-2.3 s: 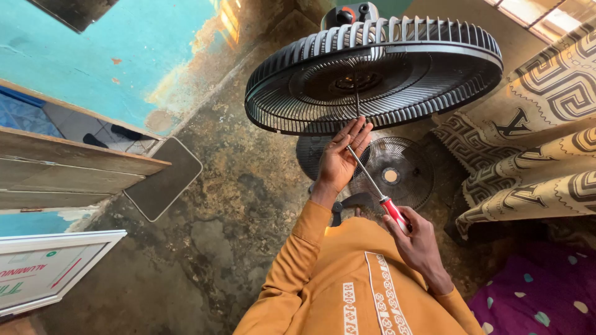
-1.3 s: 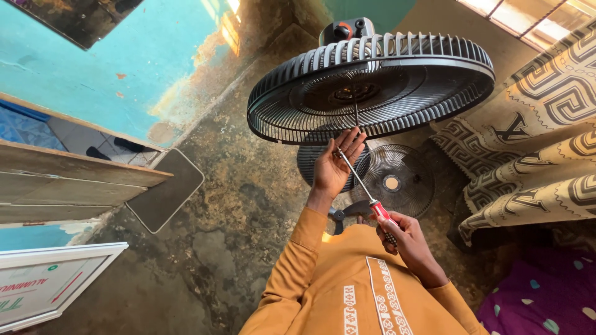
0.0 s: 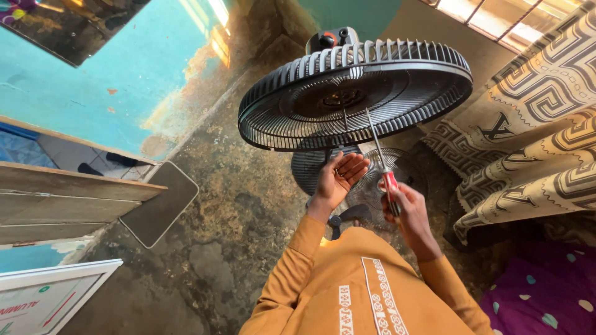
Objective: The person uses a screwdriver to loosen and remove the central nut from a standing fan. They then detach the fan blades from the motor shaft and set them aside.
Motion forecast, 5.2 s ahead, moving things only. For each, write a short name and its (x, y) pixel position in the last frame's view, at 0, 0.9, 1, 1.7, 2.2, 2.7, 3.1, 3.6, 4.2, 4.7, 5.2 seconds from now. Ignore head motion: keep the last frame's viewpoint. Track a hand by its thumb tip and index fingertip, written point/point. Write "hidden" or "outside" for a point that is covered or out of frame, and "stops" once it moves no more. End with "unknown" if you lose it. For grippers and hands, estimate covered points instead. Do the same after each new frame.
red-handled screwdriver: (386, 170) (383, 151) (383, 150) (383, 138) (380, 134) (379, 135) (378, 129) (379, 129) (372, 131) (380, 126) (373, 127)
left hand: (339, 152)/(354, 156) (347, 144)/(358, 146) (350, 144)/(361, 145) (347, 105)/(356, 107) (345, 105)/(355, 107) (341, 107)/(353, 111) (368, 118)/(380, 117) (372, 121)/(384, 121) (364, 128)/(380, 132) (365, 129)/(387, 135) (368, 131)/(378, 134)
right hand: (391, 188)/(380, 189) (387, 163)/(376, 167) (387, 163)/(377, 167) (383, 152)/(379, 156) (392, 144)/(375, 150) (385, 146)/(376, 153) (389, 135)/(372, 141) (391, 151)/(383, 149) (385, 160)/(372, 163) (385, 159)/(391, 153) (373, 167)/(384, 157)

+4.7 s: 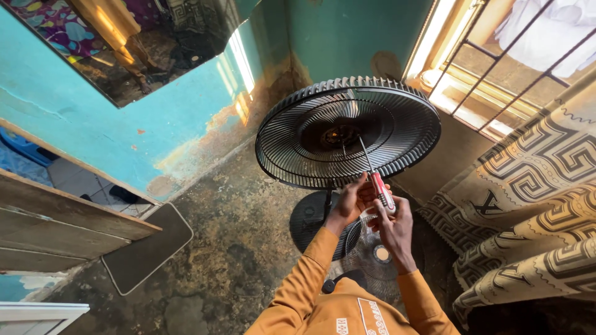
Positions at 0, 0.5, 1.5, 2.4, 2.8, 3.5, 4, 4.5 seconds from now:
red-handled screwdriver: (375, 175) (369, 176) (376, 178) (370, 181) (375, 185) (375, 186) (380, 200) (384, 251)
left hand: (362, 175)/(381, 183) (365, 178)/(373, 183) (375, 182)/(381, 182) (370, 183)/(372, 182) (372, 184)/(375, 187) (373, 185)/(373, 183) (342, 192)/(356, 182) (332, 189)/(346, 184)
right hand: (379, 204)/(384, 199) (368, 210)/(378, 202) (378, 206)/(393, 202) (363, 208)/(381, 197) (375, 203)/(376, 197) (370, 211)/(390, 197) (393, 223)/(375, 213) (395, 266)/(389, 266)

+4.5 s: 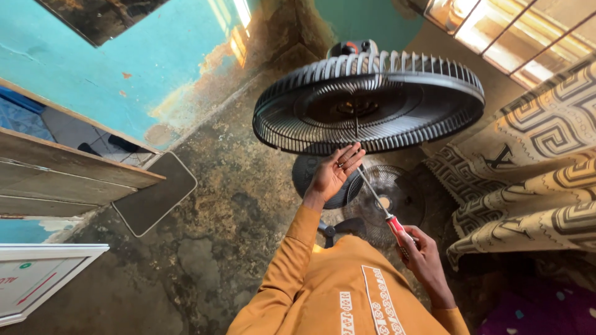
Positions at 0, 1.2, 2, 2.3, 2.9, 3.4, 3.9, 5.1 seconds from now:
red-handled screwdriver: (389, 217) (393, 221) (391, 218) (391, 218) (394, 219) (384, 212) (379, 213) (367, 171)
left hand: (336, 150)/(352, 145) (342, 182)/(354, 154) (343, 178)/(361, 164) (341, 176)/(358, 149) (345, 179)/(365, 156) (333, 166)/(344, 167) (345, 157)/(356, 160) (361, 155)/(369, 157)
right hand: (400, 233)/(394, 232) (406, 239)/(406, 230) (404, 237)/(405, 226) (405, 237)/(406, 226) (410, 237)/(408, 225) (396, 229)/(390, 227) (392, 228)/(382, 231) (373, 185)/(366, 188)

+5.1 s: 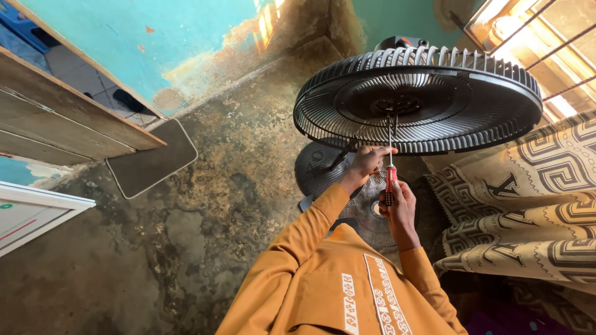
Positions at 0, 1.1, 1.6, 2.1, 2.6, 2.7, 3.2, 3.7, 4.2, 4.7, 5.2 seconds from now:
red-handled screwdriver: (391, 167) (387, 154) (385, 153) (388, 150) (383, 149) stops
left hand: (387, 149)/(395, 153) (383, 141)/(393, 153) (391, 145)/(379, 160) (391, 151)/(393, 155) (384, 153)/(386, 157) (386, 156)/(380, 164) (383, 156)/(378, 160) (386, 156)/(380, 162) (389, 158)/(380, 166) (385, 154)/(384, 159) (377, 153)/(382, 160)
right hand: (396, 181)/(387, 183) (387, 175)/(390, 166) (377, 182)/(396, 174) (375, 186)/(398, 175) (387, 179)/(377, 179) (375, 183)/(392, 174) (378, 183)/(392, 170) (377, 185)/(388, 172) (382, 185)/(391, 174) (394, 182)/(392, 172) (388, 183)/(374, 180)

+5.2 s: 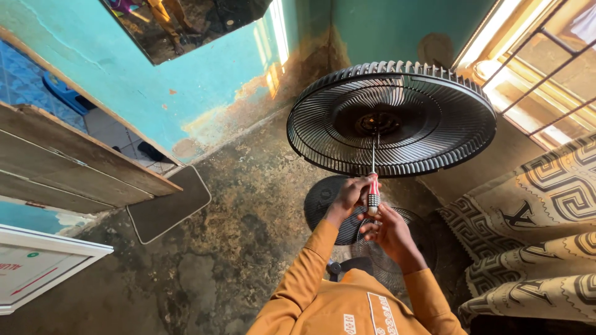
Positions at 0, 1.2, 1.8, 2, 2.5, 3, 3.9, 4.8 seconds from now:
red-handled screwdriver: (373, 175) (375, 180) (390, 232) (384, 235) (377, 233) (377, 230) (378, 230) (378, 220)
left hand: (370, 178)/(376, 185) (375, 181)/(367, 190) (340, 174)/(342, 158) (345, 176)/(345, 160) (348, 183)/(352, 164) (349, 180)/(349, 165) (354, 179)/(353, 164) (351, 167)/(360, 167)
right hand: (380, 205)/(368, 204) (370, 204)/(379, 189) (405, 256)/(393, 244) (400, 259)/(390, 249) (391, 257)/(384, 244) (391, 255)/(382, 244) (394, 251)/(382, 243) (385, 236)/(381, 232)

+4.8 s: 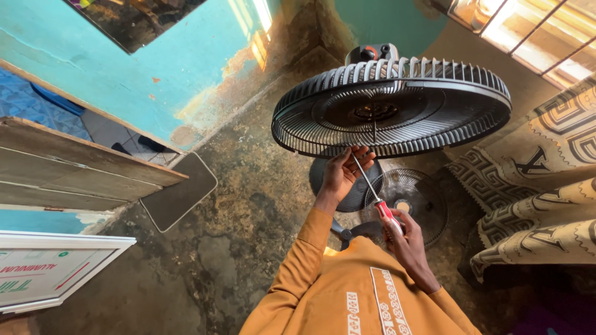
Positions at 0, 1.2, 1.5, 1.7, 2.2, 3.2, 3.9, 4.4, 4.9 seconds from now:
red-handled screwdriver: (379, 202) (372, 170) (367, 167) (355, 162) (353, 155) (352, 145) (346, 144) (351, 147) (350, 148)
left hand: (347, 148)/(357, 148) (361, 155)/(374, 154) (363, 157)/(373, 155) (357, 151)/(361, 152) (346, 149)/(363, 149) (350, 157)/(359, 157) (349, 152)/(349, 153) (349, 153)/(358, 157) (343, 155)/(359, 162)
right hand: (386, 218)/(383, 213) (374, 186)/(374, 181) (371, 183)/(364, 181) (351, 202)/(375, 179) (348, 195)/(359, 177) (358, 179)/(350, 179) (342, 187)/(355, 172) (364, 176)/(359, 168) (356, 179)/(345, 180)

